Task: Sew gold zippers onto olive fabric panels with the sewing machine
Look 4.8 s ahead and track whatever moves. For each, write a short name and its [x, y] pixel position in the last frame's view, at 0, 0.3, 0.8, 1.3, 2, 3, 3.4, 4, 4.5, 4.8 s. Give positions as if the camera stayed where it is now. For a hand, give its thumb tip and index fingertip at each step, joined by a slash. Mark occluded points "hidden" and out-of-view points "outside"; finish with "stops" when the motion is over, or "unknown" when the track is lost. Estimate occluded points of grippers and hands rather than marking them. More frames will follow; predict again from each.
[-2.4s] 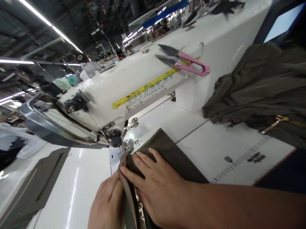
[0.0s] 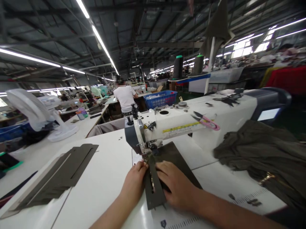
olive fabric panel with gold zipper: [167, 173] [167, 174] [167, 172] [166, 163] [163, 159] [163, 160] [162, 160] [160, 163] [164, 163] [165, 160]
left hand: [144, 173]/[151, 168] [144, 180]/[151, 171] [148, 185]/[154, 179] [146, 173]/[150, 171] [142, 169]/[142, 180] [152, 181]/[154, 184] [151, 183]/[152, 187] [148, 193]/[151, 192] [147, 190]/[153, 179] [148, 190]/[153, 180]
right hand: [156, 188]/[152, 178] [160, 205]/[156, 206] [160, 205]/[153, 202] [156, 186]/[152, 188] [151, 167]/[150, 167] [155, 156]/[155, 157] [155, 155]/[155, 157] unknown

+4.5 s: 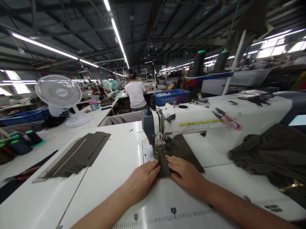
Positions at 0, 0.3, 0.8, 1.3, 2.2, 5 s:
olive fabric panel with gold zipper: [175, 156] [177, 153] [175, 153] [173, 148] [171, 147] [187, 169]
left hand: [158, 178]/[163, 168] [159, 177]/[164, 169] [160, 172]/[163, 166] [157, 160]/[162, 158] [156, 156]/[158, 160] [155, 160]/[159, 157]
right hand: [169, 172]/[160, 166] [171, 169]/[161, 166] [171, 165]/[161, 162] [169, 155]/[163, 158] [167, 151]/[165, 157] [176, 148]/[180, 151]

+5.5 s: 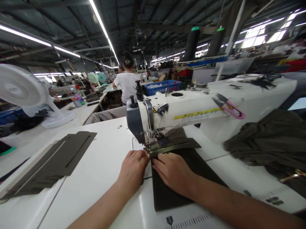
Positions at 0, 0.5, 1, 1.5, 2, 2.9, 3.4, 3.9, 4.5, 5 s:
olive fabric panel with gold zipper: [181, 165] [181, 165] [177, 162] [178, 164] [163, 203] [172, 187] [180, 176] [181, 182] [183, 184] [179, 186]
left hand: [146, 161]/[151, 158] [149, 160]/[151, 158] [146, 156]/[149, 158] [145, 156]/[147, 157] [157, 180]/[161, 180] [152, 156]/[154, 161] [149, 167]/[153, 173] [150, 174]/[156, 168] [149, 175]/[153, 170] [147, 172]/[154, 161]
right hand: [155, 163]/[153, 161] [155, 163]/[152, 151] [156, 160]/[151, 150] [166, 152]/[162, 148] [168, 187]/[172, 199] [135, 228]/[133, 221] unknown

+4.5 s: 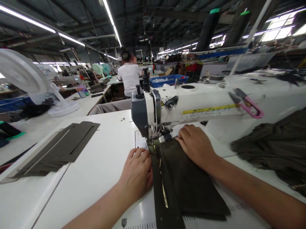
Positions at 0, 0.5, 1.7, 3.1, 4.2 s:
olive fabric panel with gold zipper: [184, 179] [180, 181] [175, 166] [172, 151] [174, 150]
left hand: [151, 168]/[154, 163] [148, 165]/[156, 154] [147, 162]/[157, 156] [148, 156]/[154, 154] [147, 161]/[155, 154]
right hand: [175, 139]/[177, 140] [159, 159]/[153, 151] [156, 195]/[157, 174] [162, 175]/[152, 163] [156, 159]/[156, 151]

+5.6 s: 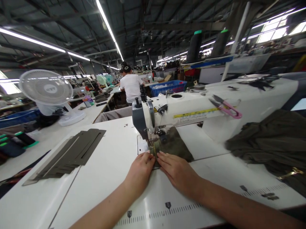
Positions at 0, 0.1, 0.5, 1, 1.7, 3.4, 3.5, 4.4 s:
olive fabric panel with gold zipper: [168, 148] [169, 145] [168, 142] [166, 142] [165, 140] [171, 150] [175, 163] [181, 160]
left hand: [152, 163]/[158, 159] [153, 162]/[157, 159] [152, 153]/[156, 153] [150, 156]/[154, 156] [150, 151]/[152, 153] [142, 151]/[145, 164] [155, 175]/[155, 181] [163, 167]/[169, 170]
right hand: [162, 165]/[155, 159] [162, 165]/[155, 159] [161, 156]/[153, 152] [160, 154]/[152, 150] [158, 149]/[153, 150] unknown

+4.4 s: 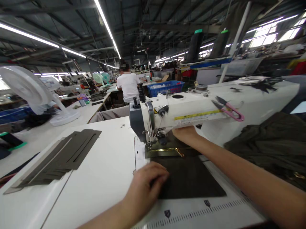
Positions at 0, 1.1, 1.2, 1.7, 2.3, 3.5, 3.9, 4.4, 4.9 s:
olive fabric panel with gold zipper: [182, 165] [174, 159] [174, 160] [175, 161] [176, 162] hidden hidden hidden hidden
olive fabric panel with gold zipper: hidden hidden hidden hidden hidden hidden hidden outside [174, 226]
left hand: [163, 173]/[169, 176] [150, 154]/[150, 156] [150, 154]/[150, 155] [149, 154]/[150, 154] [148, 157]/[146, 149] [12, 219]/[21, 194] unknown
right hand: [165, 127]/[165, 126] [157, 153]/[153, 153] [156, 153]/[153, 153] [156, 152]/[152, 153] [154, 157]/[158, 145] unknown

